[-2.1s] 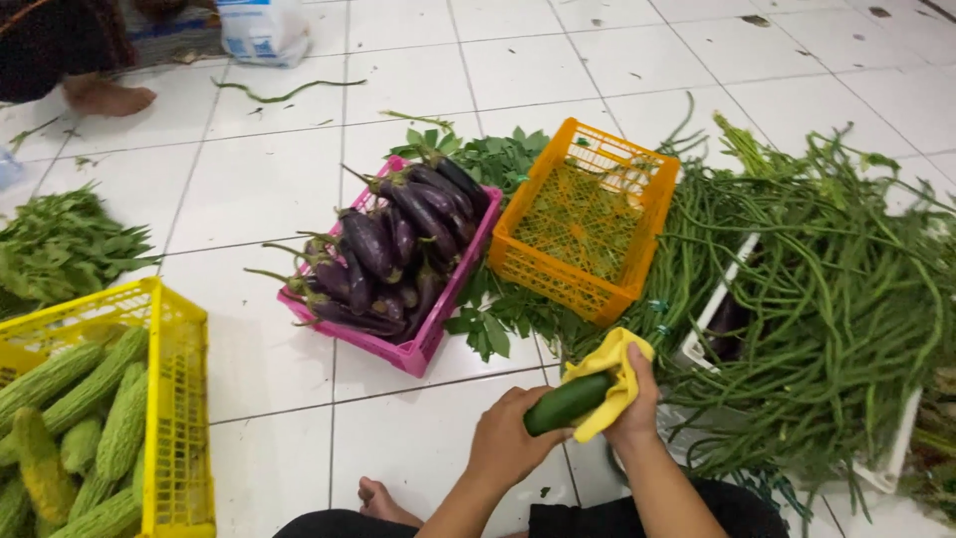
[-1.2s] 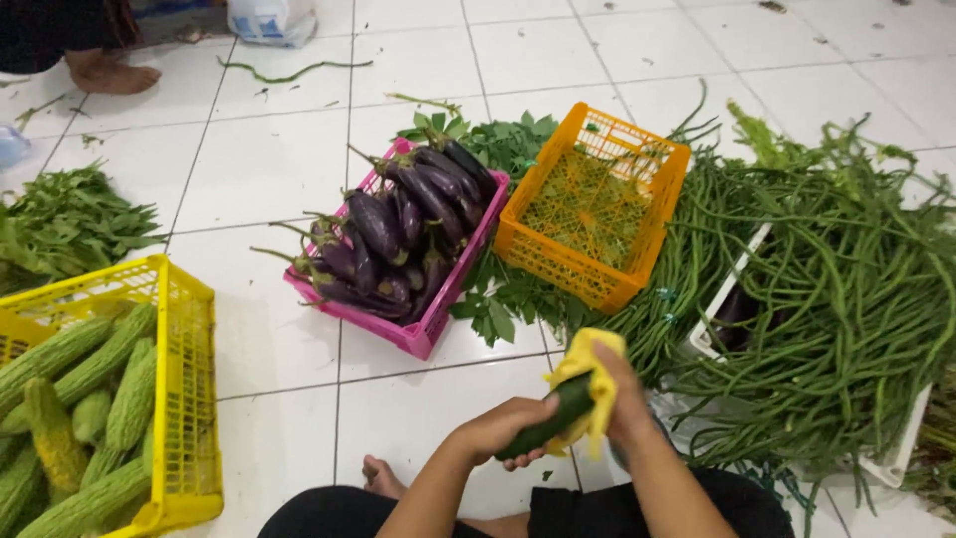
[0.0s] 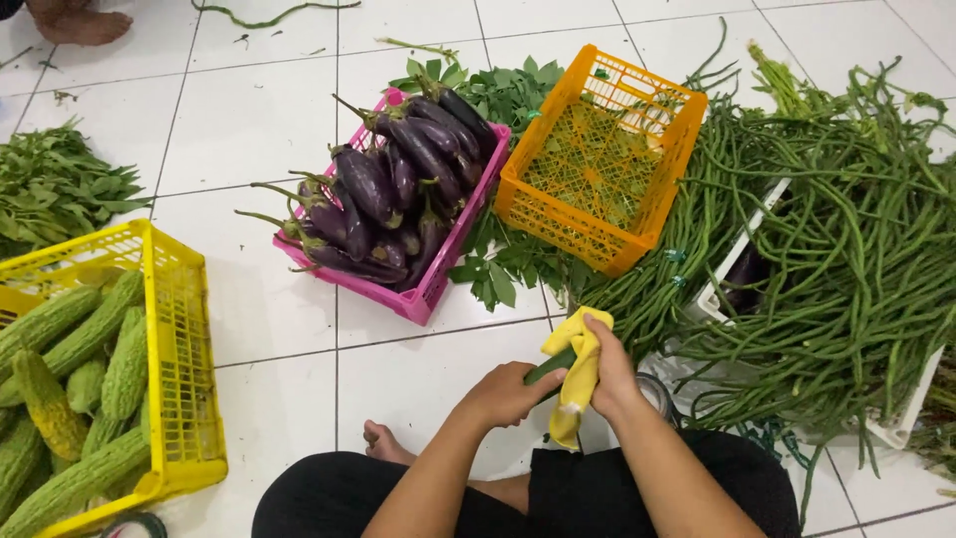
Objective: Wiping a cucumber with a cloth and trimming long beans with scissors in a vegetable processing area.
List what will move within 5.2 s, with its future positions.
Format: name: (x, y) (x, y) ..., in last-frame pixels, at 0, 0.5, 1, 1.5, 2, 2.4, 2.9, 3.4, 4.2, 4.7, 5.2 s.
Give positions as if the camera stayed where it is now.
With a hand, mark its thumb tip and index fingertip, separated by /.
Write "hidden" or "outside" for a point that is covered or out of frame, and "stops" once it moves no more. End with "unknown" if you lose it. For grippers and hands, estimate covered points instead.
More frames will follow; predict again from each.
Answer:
dark green cucumber: (550, 369) (543, 371) (517, 333) (576, 352) (514, 346) (554, 369) (548, 385) (547, 383) (549, 379) (538, 368) (517, 319)
yellow cloth: (577, 371) (572, 367) (552, 370) (588, 370) (537, 349) (594, 342) (580, 366) (578, 361) (588, 353) (566, 344) (542, 372)
left hand: (561, 369)/(539, 402) (557, 387)/(530, 385) (520, 334)/(508, 318) (560, 380)/(560, 327) (535, 351)/(533, 333) (565, 396)/(548, 392) (541, 421)/(533, 407) (539, 421)/(531, 412) (535, 418)/(530, 408) (531, 398)/(527, 378) (527, 331)/(496, 303)
right hand: (590, 315)/(582, 326) (573, 322)/(571, 325) (550, 341)/(550, 337) (635, 335)/(588, 332) (541, 345)/(567, 290) (616, 313)/(592, 313) (589, 319)/(576, 323) (590, 317)/(575, 323) (603, 310)/(582, 313) (579, 312)/(565, 319) (559, 332)/(545, 345)

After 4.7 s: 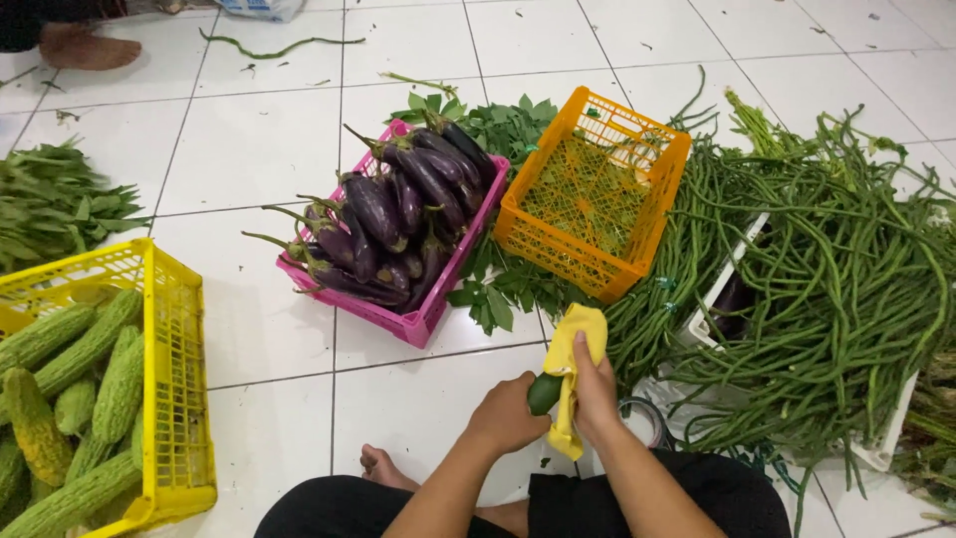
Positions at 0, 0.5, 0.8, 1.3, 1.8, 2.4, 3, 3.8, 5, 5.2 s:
dark green cucumber: (545, 393) (527, 344) (584, 367) (584, 377) (555, 395) (540, 401) (527, 402) (568, 384) (557, 404) (529, 377)
yellow cloth: (572, 369) (548, 398) (574, 402) (606, 368) (588, 370) (553, 368) (540, 382) (588, 381) (582, 343) (548, 344)
left hand: (540, 424)/(535, 403) (537, 357)/(505, 329) (575, 387)/(571, 349) (594, 438)/(551, 358) (534, 367)/(544, 365) (505, 361)/(540, 363) (492, 351)/(532, 357) (571, 413)/(547, 358) (549, 370)/(562, 381) (518, 351)/(522, 349)
right hand: (585, 338)/(570, 345) (564, 358)/(550, 370) (601, 369)/(565, 366) (628, 352)/(594, 344) (580, 362)/(588, 345) (560, 361)/(559, 342) (544, 367)/(541, 354) (601, 349)/(580, 347) (597, 338)/(580, 335) (545, 358)/(540, 351)

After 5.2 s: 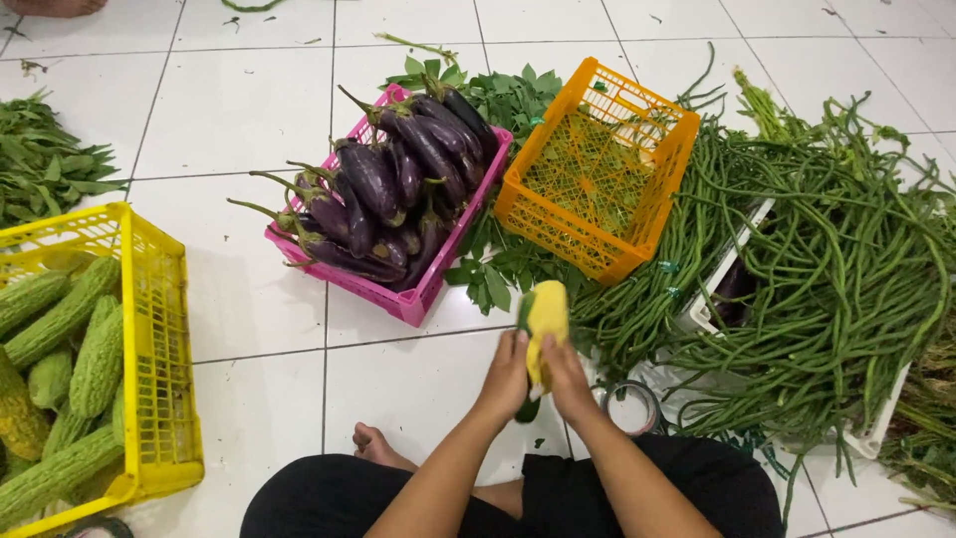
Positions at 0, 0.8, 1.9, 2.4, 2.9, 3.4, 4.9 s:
dark green cucumber: (527, 359) (541, 335) (595, 287) (581, 164) (546, 174) stops
yellow cloth: (548, 326) (559, 392) (532, 383) (532, 380) (527, 381) (536, 394) (546, 386)
left hand: (522, 333)/(524, 331) (569, 350)/(538, 318) (531, 415)/(524, 385) (534, 415)/(528, 394) (555, 369)/(527, 382) (548, 399)/(532, 395) (553, 387)/(541, 392)
right hand: (546, 340)/(540, 333) (584, 321)/(549, 325) (573, 295)/(585, 266) (564, 173)/(566, 150) (663, 254)/(663, 236) (823, 357)/(851, 346) (766, 322)/(761, 344)

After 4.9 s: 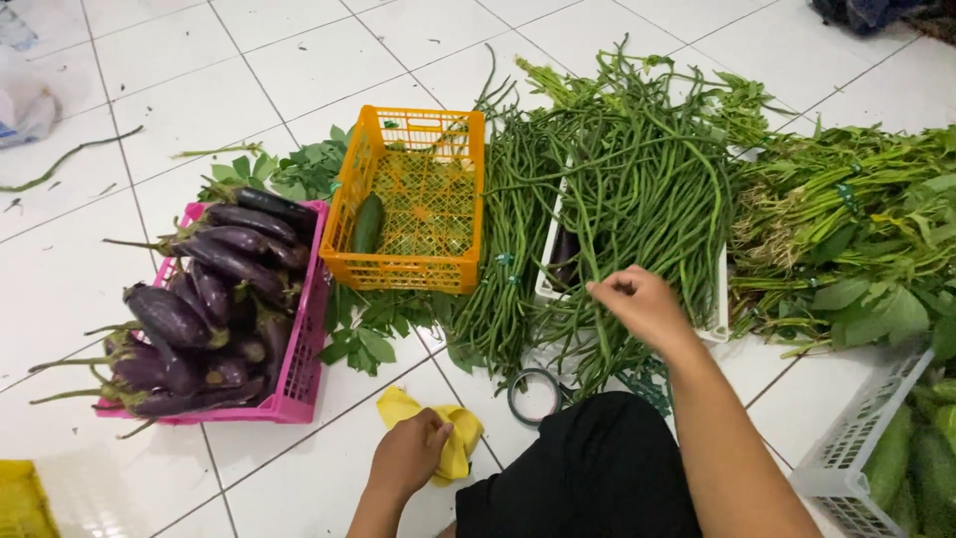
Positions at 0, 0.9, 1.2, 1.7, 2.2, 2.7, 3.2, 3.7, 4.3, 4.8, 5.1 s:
yellow cloth: (436, 430) (423, 449) stops
roll of green tape: (535, 396) (535, 396) (535, 396) (535, 396) (545, 384) (473, 409) (473, 409) (473, 409) (462, 434) (411, 391) (413, 383)
long green bean: (589, 306) (435, 377) (441, 391) (451, 414) (439, 379) (437, 374) (441, 381) (417, 382) (319, 465) stops
small black and green scissors: hidden hidden hidden hidden hidden hidden hidden (492, 396) (517, 438) hidden hidden
left hand: (444, 427)/(438, 436) (437, 396)/(454, 400) (476, 456)/(485, 463) (372, 474)/(376, 469) (404, 420)/(401, 417) (433, 422)/(416, 414) (441, 424)/(427, 421) (411, 408)/(398, 392) (389, 390)/(394, 400) (384, 376)/(371, 367) (392, 382)/(385, 374)
right hand: (590, 286)/(599, 305) (455, 428)/(454, 407) (522, 346)/(485, 350) (506, 348)/(492, 326) (530, 411)/(539, 402) (519, 392)/(520, 392) (551, 381)/(558, 368) (483, 402)/(486, 410) (458, 419)/(466, 403) (422, 426)/(418, 413) (419, 421)/(418, 407)

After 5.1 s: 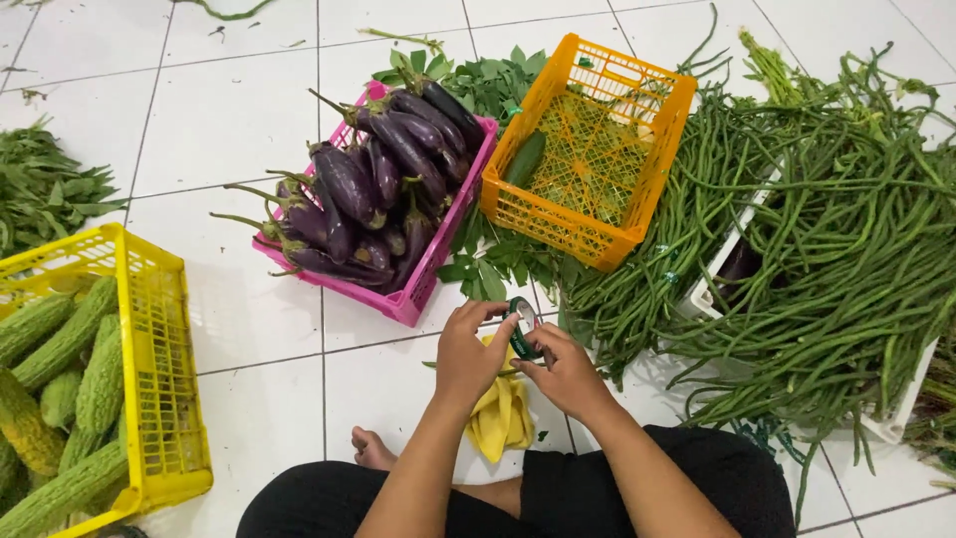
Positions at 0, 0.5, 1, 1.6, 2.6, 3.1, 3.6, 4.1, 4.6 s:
yellow cloth: (500, 412) (500, 412) (500, 412) (500, 412) (502, 399) (469, 361) (374, 348) (387, 356) (387, 356)
roll of green tape: (524, 329) (522, 321) (516, 331) (521, 342) (551, 338) (544, 363) (539, 394) stops
long green bean: (429, 365) (429, 365) (429, 365) (429, 365) (429, 365) (429, 365) (429, 365) (429, 365) (496, 358)
left hand: (515, 319)/(508, 309) (506, 321)/(507, 315) (495, 316)/(501, 323) (508, 324)/(506, 325) (508, 396)/(471, 347) (441, 378)/(424, 327) (426, 336)/(400, 310) (473, 357)/(464, 338) (473, 367)/(479, 338)
right hand: (518, 364)/(521, 352) (522, 358)/(520, 345) (512, 353)/(517, 354) (518, 348)/(524, 323) (547, 345)/(543, 317) (545, 366)/(543, 324) (542, 382)/(538, 370) (534, 375)/(537, 357) (552, 349)/(555, 360)

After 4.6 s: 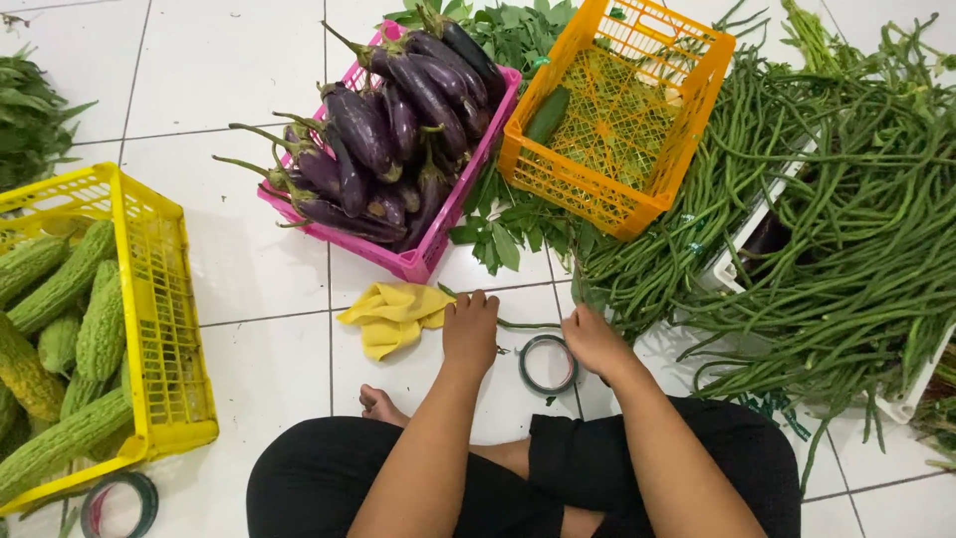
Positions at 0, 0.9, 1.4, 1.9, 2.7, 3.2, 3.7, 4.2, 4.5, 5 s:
long green bean: (515, 326) (563, 282) (643, 380) hidden (615, 295) (691, 280) (704, 295) (690, 301) (708, 294) (613, 312)
long green bean: hidden hidden hidden hidden hidden hidden (737, 307) (752, 290) (751, 287) (624, 296)
left hand: (484, 334)/(491, 305) (521, 303)/(515, 298) (449, 399)/(450, 410) (407, 294)/(429, 297) (503, 312)/(499, 312) (512, 324)/(505, 321) (517, 326)/(507, 324) (516, 330)/(506, 331) (518, 312)/(518, 331) (528, 324)/(537, 336)
right hand: (566, 319)/(567, 329) (551, 313)/(571, 317) (656, 283)/(637, 272) (567, 309)/(528, 345) (790, 300)/(800, 314) (763, 304)/(775, 312) (746, 292)/(751, 299) (762, 277)/(754, 295) (742, 297)/(741, 306) (525, 367)/(532, 377)

